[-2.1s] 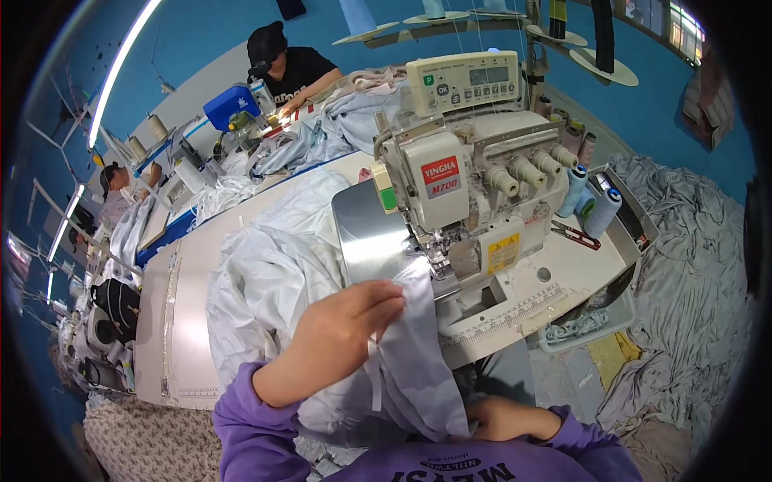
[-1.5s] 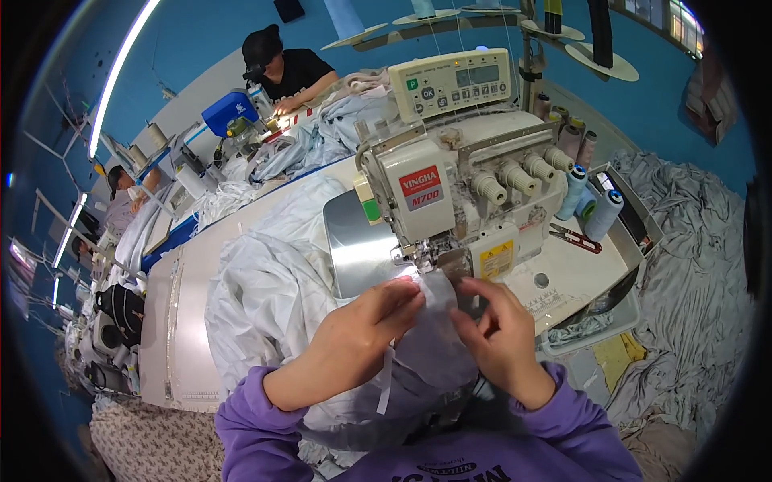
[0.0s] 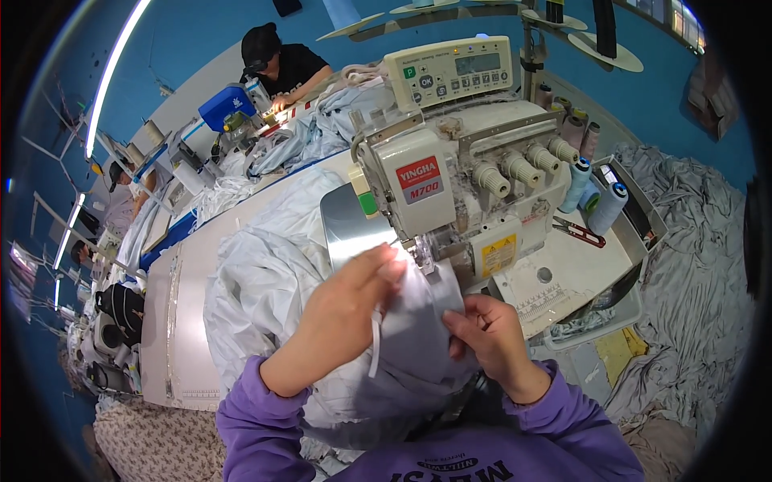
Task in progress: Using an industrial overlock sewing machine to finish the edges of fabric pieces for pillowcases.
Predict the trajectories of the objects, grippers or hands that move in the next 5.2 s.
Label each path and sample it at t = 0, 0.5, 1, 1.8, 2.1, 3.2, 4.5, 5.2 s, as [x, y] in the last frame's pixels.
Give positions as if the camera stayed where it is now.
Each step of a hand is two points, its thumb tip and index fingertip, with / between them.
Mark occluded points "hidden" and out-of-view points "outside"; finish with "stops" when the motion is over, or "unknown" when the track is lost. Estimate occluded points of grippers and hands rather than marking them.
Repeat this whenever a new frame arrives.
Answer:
large pale white fabric piece: [304, 307] [332, 322] [338, 329] [339, 318] [330, 305] [328, 312] [295, 392] [343, 333]
left hand: [390, 304]/[408, 270] [341, 391]/[336, 382] [257, 413]/[256, 414] [194, 271]/[183, 301] [159, 203]/[149, 234] [254, 174]/[237, 172] outside [322, 413]/[319, 394]
right hand: [448, 316]/[448, 322] [441, 316]/[442, 325] [446, 314]/[446, 321] [445, 314]/[450, 314] [446, 315]/[451, 320] [416, 428]/[414, 423] [439, 330]/[433, 327] [457, 408]/[458, 401]

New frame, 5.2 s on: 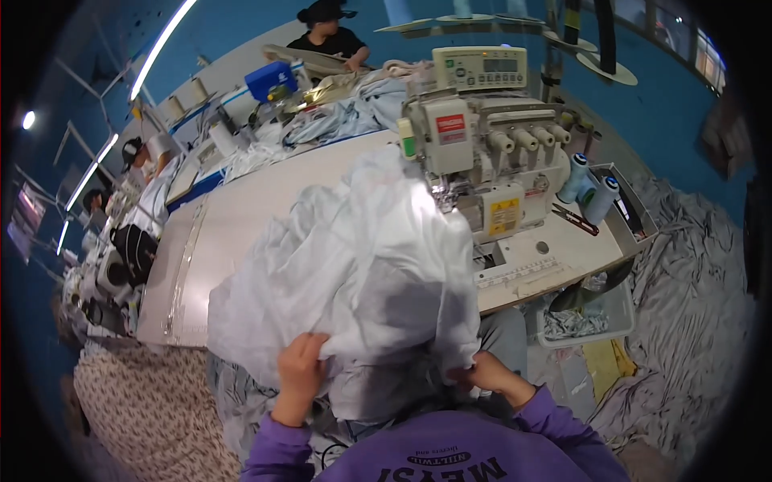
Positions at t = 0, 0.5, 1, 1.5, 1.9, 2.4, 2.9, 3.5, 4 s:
large pale white fabric piece: [356, 283] [347, 276] [353, 260] [354, 252] [343, 243] [337, 225] [326, 203] [376, 213] [358, 235]
left hand: [322, 359]/[324, 336] [255, 310]/[258, 295] [249, 313]/[243, 309] [208, 274]/[196, 272] [191, 214]/[174, 206] [169, 138]/[159, 126] [155, 66]/[153, 63] [284, 196]/[270, 172] [270, 252]/[267, 250]
right hand: [450, 376]/[451, 371] [471, 328]/[477, 322] [459, 250]/[456, 262] [454, 254]/[454, 263] stops

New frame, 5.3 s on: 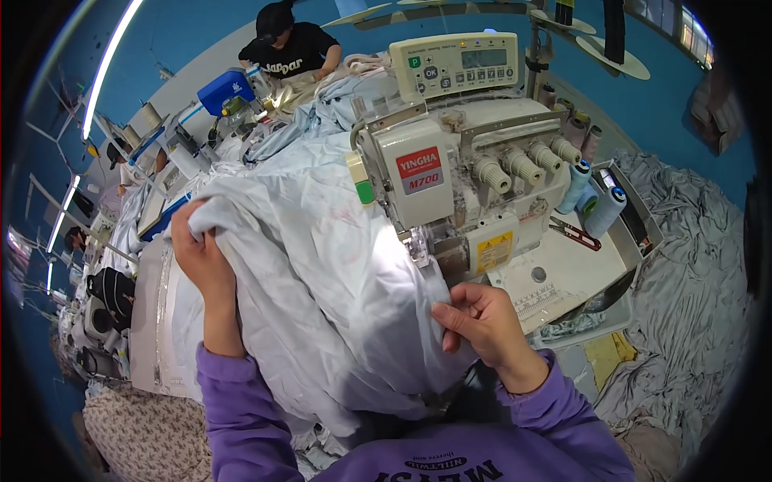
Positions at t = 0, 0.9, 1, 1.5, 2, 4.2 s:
large pale white fabric piece: [320, 289] [292, 264] [281, 253] [275, 247] [280, 252] [295, 302]
left hand: [208, 223]/[204, 207] [159, 84]/[157, 72] [151, 70]/[149, 56] [166, 75]/[159, 61] [408, 334]/[443, 302] [322, 270]/[360, 254]
right hand: [436, 310]/[438, 315] [437, 310]/[443, 314] [439, 312]/[446, 315] [438, 312]/[440, 320] [441, 308]/[438, 304] [552, 396]/[559, 381]

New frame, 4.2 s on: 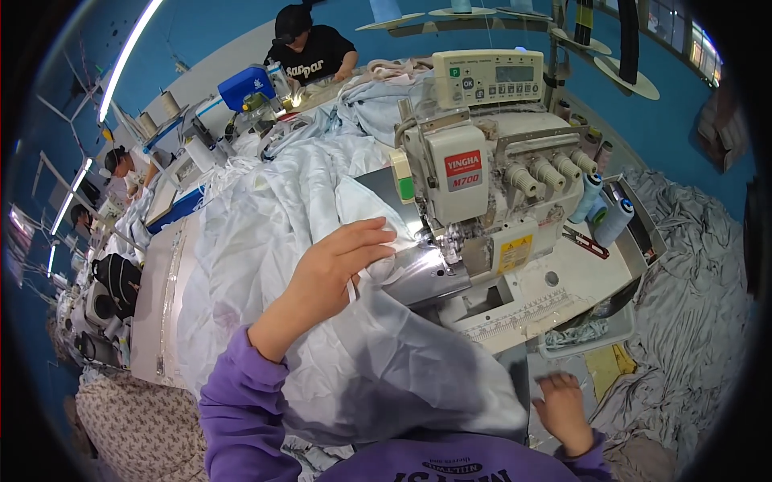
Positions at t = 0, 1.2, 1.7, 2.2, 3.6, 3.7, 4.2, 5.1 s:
large pale white fabric piece: [320, 295] [300, 283] [302, 279] [307, 279] [332, 293] [330, 293] [330, 292] [348, 289]
left hand: [347, 266]/[386, 250] [372, 324]/[407, 293] [409, 320]/[446, 283] [406, 317]/[436, 281] [339, 398]/[339, 393] [340, 402]/[339, 406] [325, 383]/[323, 383] [277, 255]/[283, 253]
right hand: [557, 398]/[565, 383] [449, 407]/[455, 401] [449, 333]/[452, 331] [461, 329]/[458, 327] [456, 309]/[460, 315] stops

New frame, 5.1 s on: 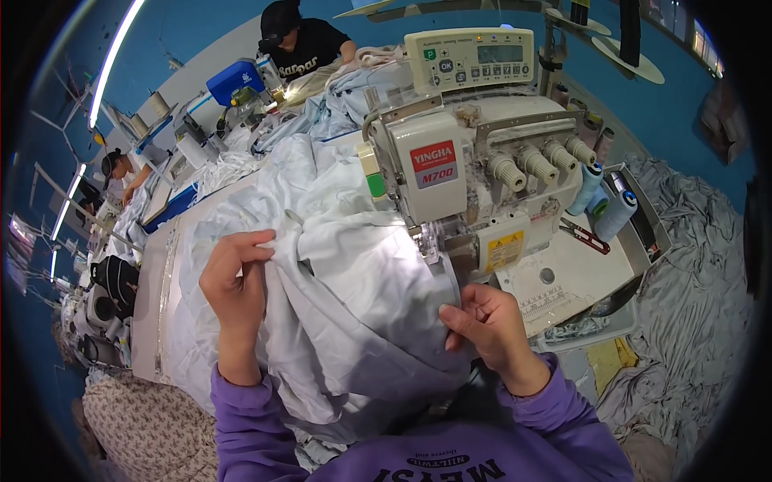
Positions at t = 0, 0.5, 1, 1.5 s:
large pale white fabric piece: [328, 289] [332, 294] [322, 267] [310, 248]
left hand: [258, 254]/[262, 252] [224, 190]/[224, 191] [203, 101]/[205, 102] [180, 56]/[181, 53]

